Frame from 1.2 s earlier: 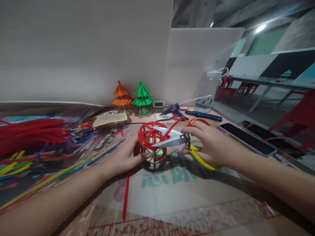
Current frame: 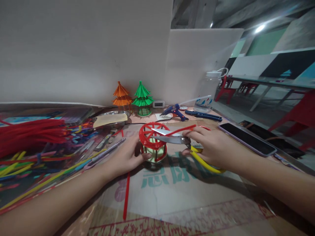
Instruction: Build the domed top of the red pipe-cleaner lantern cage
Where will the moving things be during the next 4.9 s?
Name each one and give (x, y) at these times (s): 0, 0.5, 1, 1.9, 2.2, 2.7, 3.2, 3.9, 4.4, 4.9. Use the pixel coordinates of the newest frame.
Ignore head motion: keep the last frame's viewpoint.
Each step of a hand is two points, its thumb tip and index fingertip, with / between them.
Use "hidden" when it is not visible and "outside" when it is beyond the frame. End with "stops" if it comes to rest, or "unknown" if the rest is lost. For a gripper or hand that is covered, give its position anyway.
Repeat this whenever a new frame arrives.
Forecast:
red pipe-cleaner lantern cage: (154, 142) (151, 138) (151, 135) (155, 143) (152, 138) (154, 139) (152, 138) stops
scissors with red and yellow handles: (186, 140) (188, 130) (182, 136) (186, 136) (186, 136) (186, 136) (186, 136) (185, 136) (181, 134) (182, 131)
left hand: (152, 153)/(153, 137) (150, 149)/(149, 137) (147, 146)/(147, 129) (145, 147)/(149, 129) (147, 148)/(151, 133) (150, 148)/(152, 133) (150, 146)/(149, 131) (149, 143)/(149, 131) (149, 146)/(149, 130) (146, 146)/(149, 128)
right hand: (182, 151)/(182, 138) (184, 137)/(182, 128) (182, 132)/(180, 136) (163, 150)/(160, 152) (167, 142)/(164, 147) (163, 141)/(166, 143) (190, 125)/(183, 125) (190, 138)/(183, 128) (183, 139)/(176, 132) (176, 136)/(176, 126)

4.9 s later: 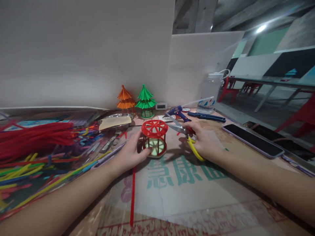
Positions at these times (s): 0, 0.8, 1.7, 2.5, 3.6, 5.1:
left hand: (151, 148)/(152, 130) (152, 150)/(154, 131) (155, 148)/(152, 126) (152, 147)/(152, 134) (153, 149)/(152, 137) (153, 149)/(151, 133)

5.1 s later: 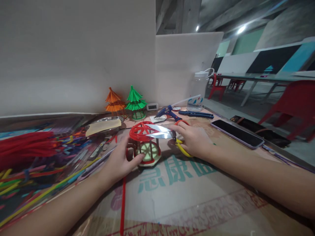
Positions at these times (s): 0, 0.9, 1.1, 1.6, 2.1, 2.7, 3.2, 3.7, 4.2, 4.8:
left hand: (143, 151)/(141, 135) (146, 150)/(140, 130) (147, 152)/(144, 132) (144, 150)/(146, 135) (144, 150)/(146, 136) (144, 152)/(146, 137) (146, 148)/(141, 133) (143, 151)/(143, 137) (148, 153)/(146, 139) (147, 152)/(146, 138)

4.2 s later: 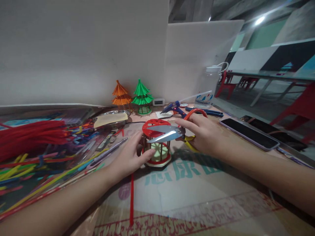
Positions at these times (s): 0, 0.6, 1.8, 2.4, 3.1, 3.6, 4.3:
red pipe-cleaner lantern cage: (157, 142) (156, 141) (154, 136) stops
left hand: (155, 147)/(154, 133) (154, 147)/(153, 133) (152, 141)/(150, 125) (155, 145)/(151, 126) (155, 148)/(152, 131) (155, 146)/(152, 128) (154, 144)/(150, 129)
right hand: (179, 133)/(174, 122) (178, 131)/(176, 122) (175, 135)/(174, 124) (173, 140)/(174, 127) (176, 140)/(175, 129) (175, 140)/(174, 127) (176, 138)/(174, 124)

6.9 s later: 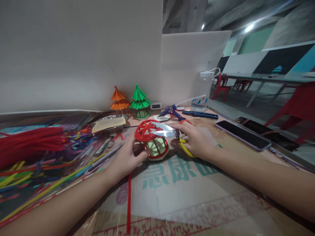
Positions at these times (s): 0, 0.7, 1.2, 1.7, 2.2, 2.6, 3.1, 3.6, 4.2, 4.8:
red pipe-cleaner lantern cage: (152, 139) (152, 139) (150, 139) (150, 141) (150, 143) (150, 143) (150, 144) (151, 145) (149, 145) (153, 140)
scissors with red and yellow handles: (177, 133) (178, 134) (181, 128) (176, 136) (177, 134) (177, 135) (178, 135) (179, 130) (178, 130) (178, 133)
left hand: (150, 149)/(149, 135) (150, 148)/(148, 135) (149, 144)/(144, 131) (146, 143)/(145, 130) (144, 144)/(146, 131) (145, 145)/(146, 131) (146, 147)/(146, 134) (148, 147)/(150, 137) (147, 153)/(150, 140) (151, 152)/(149, 137)
right hand: (171, 141)/(169, 129) (172, 140)/(171, 130) (173, 133)/(174, 124) (171, 143)/(170, 129) (172, 141)/(170, 127) (172, 141)/(171, 128) (173, 143)/(171, 130) (173, 137)/(171, 125) (172, 136)/(170, 125) (171, 139)/(168, 125)

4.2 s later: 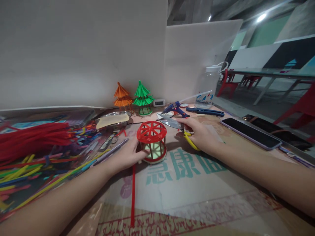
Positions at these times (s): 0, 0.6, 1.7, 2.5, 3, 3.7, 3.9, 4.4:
red pipe-cleaner lantern cage: (152, 142) (156, 137) (155, 136) (153, 134) (157, 137) (151, 132) (152, 133) (153, 135)
left hand: (150, 150)/(153, 136) (155, 149)/(153, 133) (151, 145)/(150, 139) (151, 143)/(147, 138) (151, 144)/(150, 128) (151, 142)/(149, 129) (152, 143)/(150, 131) (153, 144)/(153, 134)

